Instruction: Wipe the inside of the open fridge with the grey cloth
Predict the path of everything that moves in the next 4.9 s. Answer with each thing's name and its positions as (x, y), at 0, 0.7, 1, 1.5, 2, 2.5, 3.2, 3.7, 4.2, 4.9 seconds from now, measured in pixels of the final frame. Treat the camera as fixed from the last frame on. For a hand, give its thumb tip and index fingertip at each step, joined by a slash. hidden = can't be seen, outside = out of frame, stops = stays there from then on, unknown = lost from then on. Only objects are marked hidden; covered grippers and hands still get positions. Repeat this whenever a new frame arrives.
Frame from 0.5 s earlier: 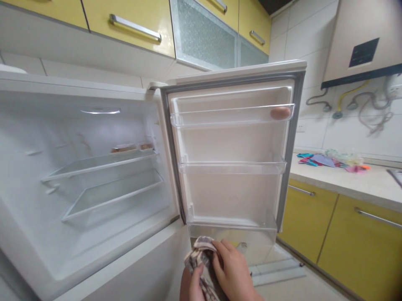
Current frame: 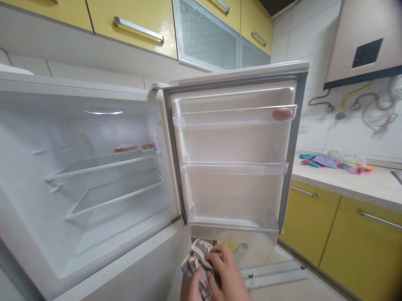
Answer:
grey patterned cloth: (200, 264) (260, 246) (256, 212) (214, 231) (211, 234) (212, 232) (205, 230) (229, 230) (249, 236) (201, 233)
right hand: (211, 274)/(204, 261) (267, 240)/(260, 237) (248, 235)/(240, 220) (201, 249)/(196, 232) (201, 247)/(196, 237) (202, 249)/(199, 241) (193, 231)/(196, 222) (222, 239)/(224, 227) (251, 243)/(247, 232) (202, 243)/(201, 230)

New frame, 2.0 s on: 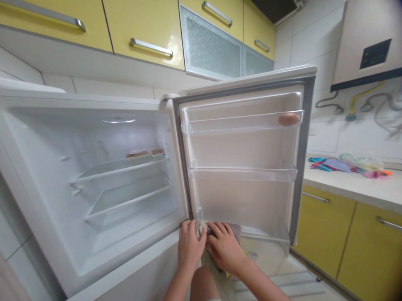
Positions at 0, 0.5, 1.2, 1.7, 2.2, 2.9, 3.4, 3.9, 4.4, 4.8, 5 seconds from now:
grey patterned cloth: (220, 237) (221, 235) (214, 233) (237, 234) (258, 240) (209, 236) (205, 239) (212, 236) (256, 239) (258, 239) (249, 238)
left hand: (203, 229)/(198, 221) (200, 222)/(202, 216) (193, 226)/(200, 222) (194, 232)/(200, 222) (200, 229)/(202, 228) (195, 232)/(201, 229) unknown
right hand: (210, 249)/(205, 239) (211, 251)/(208, 244) (202, 233)/(204, 225) (231, 243)/(232, 231) (260, 247)/(256, 237) (210, 246)/(209, 233) (206, 246)/(197, 235) (214, 244)/(214, 231) (255, 245)/(256, 234) (262, 245)/(263, 235) (251, 244)/(252, 233)

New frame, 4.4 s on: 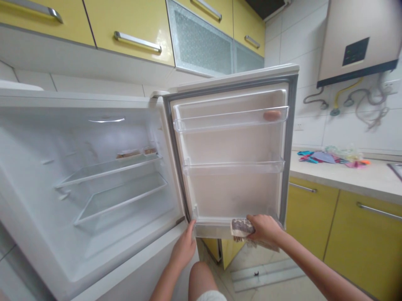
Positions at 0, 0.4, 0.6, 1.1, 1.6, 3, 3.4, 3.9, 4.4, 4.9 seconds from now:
grey patterned cloth: (249, 232) (252, 231) (243, 230) (204, 228) (240, 231) (216, 227) (258, 232) (215, 229) (226, 228) (247, 215)
left hand: (190, 241)/(193, 220) (192, 243)/(193, 220) (194, 242)/(193, 218) (194, 242)/(193, 215) (193, 235)/(193, 219) (196, 227)/(195, 227) (195, 227)/(194, 228) (195, 228)/(195, 227) (196, 227)/(195, 227) (198, 236)/(205, 221)
right hand: (249, 237)/(250, 227) (255, 236)/(256, 227) (245, 236)/(246, 226) (205, 236)/(205, 224) (242, 235)/(238, 226) (217, 227)/(211, 223) (263, 230)/(257, 229) (217, 225)/(213, 225) (227, 227)/(222, 224) (256, 214)/(245, 210)

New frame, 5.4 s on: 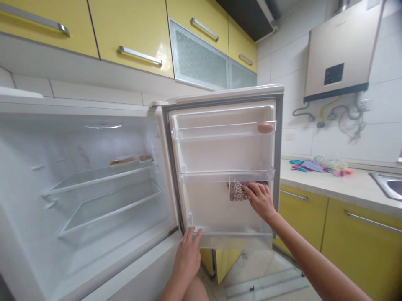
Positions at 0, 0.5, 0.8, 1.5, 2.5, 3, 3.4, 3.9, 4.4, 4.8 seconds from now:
grey patterned cloth: (245, 191) (244, 224) (244, 217) (245, 192) (217, 191) (201, 204) (209, 235) (212, 237) (248, 240) (263, 216)
white upper fridge door: (224, 166) (224, 164) (224, 164) (226, 164) (229, 165) stops
left hand: (193, 250)/(201, 230) (193, 250)/(201, 229) (194, 255)/(199, 231) (191, 255)/(199, 233) stops
right hand: (251, 195)/(242, 187) (250, 229)/(242, 224) unknown

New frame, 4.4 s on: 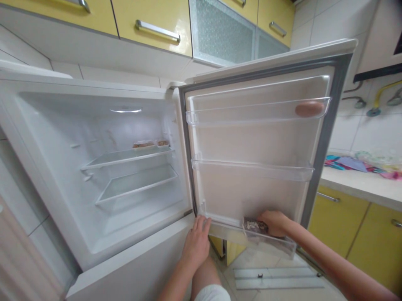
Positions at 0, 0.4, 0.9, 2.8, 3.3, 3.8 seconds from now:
grey patterned cloth: (263, 232) (285, 212) (303, 256) (240, 266) (198, 241) (196, 221)
left hand: (202, 238)/(210, 219) (203, 239)/(211, 219) (204, 238)/(210, 219) (225, 251)/(232, 251) (194, 233)/(195, 230) (201, 219)/(195, 215)
right hand: (268, 230)/(261, 228) (295, 219)/(291, 202) (306, 260)/(306, 250) (277, 261)/(267, 247) (277, 248)/(273, 238) (277, 248)/(273, 240)

